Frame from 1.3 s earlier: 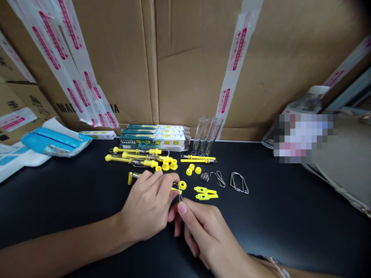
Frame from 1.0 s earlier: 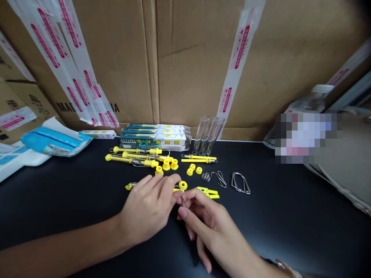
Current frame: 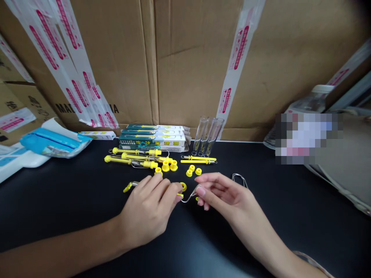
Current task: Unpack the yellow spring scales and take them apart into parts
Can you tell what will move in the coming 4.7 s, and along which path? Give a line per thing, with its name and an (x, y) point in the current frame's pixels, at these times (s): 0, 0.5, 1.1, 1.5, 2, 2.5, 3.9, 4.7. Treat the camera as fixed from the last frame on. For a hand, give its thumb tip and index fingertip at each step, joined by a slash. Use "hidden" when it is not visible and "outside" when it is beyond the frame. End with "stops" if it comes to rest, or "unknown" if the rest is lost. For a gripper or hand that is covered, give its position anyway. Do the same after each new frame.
metal hook: (191, 195) (213, 171) (219, 178) stops
yellow scale rod with spring and end tab: (155, 189) (158, 190) (162, 196) (163, 198) (170, 208) (170, 207) (170, 213) (172, 204)
left hand: (178, 191)/(179, 192) (183, 201)/(181, 202) (186, 206)/(190, 196) (188, 211)/(194, 192) (191, 226)/(197, 215) (199, 252)/(199, 224) (180, 277)/(172, 270) (181, 195)/(179, 176)
right hand: (196, 186)/(194, 182) (217, 164)/(216, 164) (216, 170)/(215, 170) (178, 214)/(177, 186) (175, 216)/(189, 191) (182, 224)/(183, 193) (175, 209)/(170, 207) (191, 197)/(181, 196)

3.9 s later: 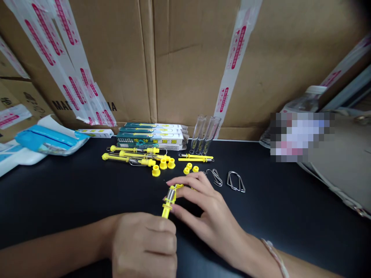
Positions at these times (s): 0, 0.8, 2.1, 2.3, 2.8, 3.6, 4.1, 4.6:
yellow scale rod with spring and end tab: (167, 208) (169, 200) (167, 192) (169, 195) (170, 197) (172, 203) (170, 204) (173, 207)
left hand: (176, 270)/(168, 263) (179, 191)/(177, 173) (179, 194)/(176, 199) (181, 197)/(177, 203) (181, 196)/(184, 192) (186, 199)/(176, 207) (187, 206)/(176, 209) (189, 210)/(177, 213)
right hand: (172, 204)/(167, 203) (187, 193)/(178, 192) (186, 195)/(183, 194) (189, 202)/(186, 201) (191, 201)/(191, 203) (189, 205)/(192, 218) (182, 213)/(180, 213) (183, 217)/(189, 216)

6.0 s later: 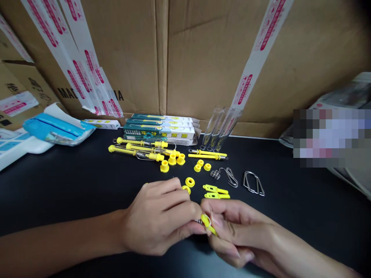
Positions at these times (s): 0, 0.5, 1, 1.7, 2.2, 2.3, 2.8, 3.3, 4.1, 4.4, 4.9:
yellow scale rod with spring and end tab: (186, 213) (185, 206) (181, 198) (185, 205) (183, 204) (184, 204) (184, 207) (182, 205) stops
left hand: (206, 229)/(195, 224) (203, 217)/(195, 217) (194, 208)/(190, 216) (213, 233)/(188, 222) (203, 219)/(188, 224) (204, 225)/(188, 225) (195, 225)/(188, 234) (191, 211)/(185, 229) (193, 211)/(185, 234) (190, 212)/(183, 233) (198, 218)/(191, 221)
right hand: (206, 228)/(217, 239) (204, 212)/(203, 232) (202, 211)/(203, 232) (204, 214)/(197, 239) (203, 220)/(204, 242) (205, 220)/(206, 244) (202, 217)/(210, 253) (201, 218)/(199, 248) (198, 219)/(196, 249) (196, 221)/(193, 247) (204, 220)/(200, 239)

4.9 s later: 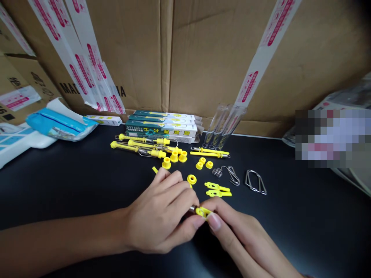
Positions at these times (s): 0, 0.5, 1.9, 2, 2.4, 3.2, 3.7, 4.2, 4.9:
yellow scale rod with spring and end tab: (183, 199) (183, 199) (183, 204) (182, 203) (180, 201) (179, 198) (177, 194) (176, 192) (182, 197)
left hand: (201, 214)/(193, 216) (208, 216)/(193, 213) (193, 208)/(183, 229) (192, 207)/(183, 229) (191, 203)/(176, 223) (191, 192)/(179, 223) (188, 181)/(183, 214) (189, 179)/(181, 214) (192, 201)/(195, 224)
right hand: (207, 215)/(202, 234) (202, 205)/(208, 234) (203, 213)/(202, 245) (202, 213)/(202, 244) (214, 220)/(197, 222) (216, 229)/(193, 205) (207, 219)/(195, 198) (202, 215)/(195, 198) (203, 200)/(206, 225)

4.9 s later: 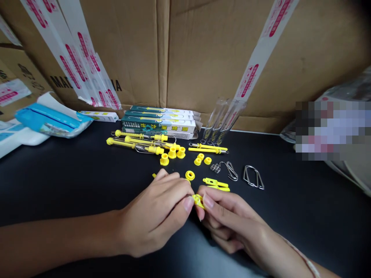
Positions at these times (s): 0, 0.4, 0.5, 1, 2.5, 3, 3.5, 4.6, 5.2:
yellow scale rod with spring and end tab: (180, 194) (182, 197) (183, 197) (176, 206) (181, 203) (180, 197) (179, 198) (178, 188) (179, 198)
left hand: (190, 198)/(193, 220) (195, 199)/(195, 210) (194, 199)/(200, 205) (199, 198)/(188, 210) (204, 190)/(188, 222) (200, 189)/(193, 212) (199, 196)/(196, 214) (196, 176)/(191, 198) (197, 193)/(192, 214)
right hand: (202, 196)/(205, 221) (202, 195)/(211, 219) (204, 198)/(214, 219) (197, 204)/(199, 227) (203, 194)/(192, 197) (206, 194)/(197, 201) (202, 184)/(207, 218) (201, 186)/(200, 203) (194, 203)/(205, 222)

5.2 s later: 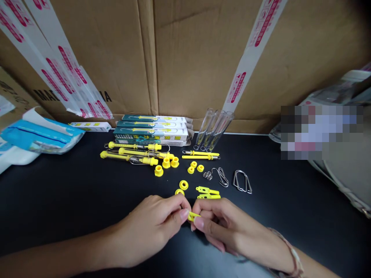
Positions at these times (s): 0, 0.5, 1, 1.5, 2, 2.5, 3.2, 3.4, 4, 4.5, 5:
yellow scale rod with spring and end tab: (173, 214) (171, 211) (168, 216) (167, 218) (165, 218) (167, 210) (170, 206) (170, 207) (172, 205) (176, 222) (177, 229)
left hand: (190, 208)/(186, 227) (191, 194)/(186, 223) (181, 199)/(173, 226) (175, 205)/(177, 228) (171, 211)/(176, 224) (180, 194)/(179, 219) (182, 205)/(185, 208) (182, 202)/(182, 212) (184, 203)/(182, 214) (197, 214)/(184, 227) (191, 217)/(182, 238)
right hand: (186, 221)/(198, 234) (190, 211)/(194, 233) (192, 208)/(197, 233) (191, 210)/(193, 234) (196, 219)/(190, 232) (189, 208)/(189, 225) (190, 203)/(188, 219) (189, 205)/(185, 217) (191, 214)/(186, 205) (195, 216)/(190, 218) (196, 220)/(199, 241)

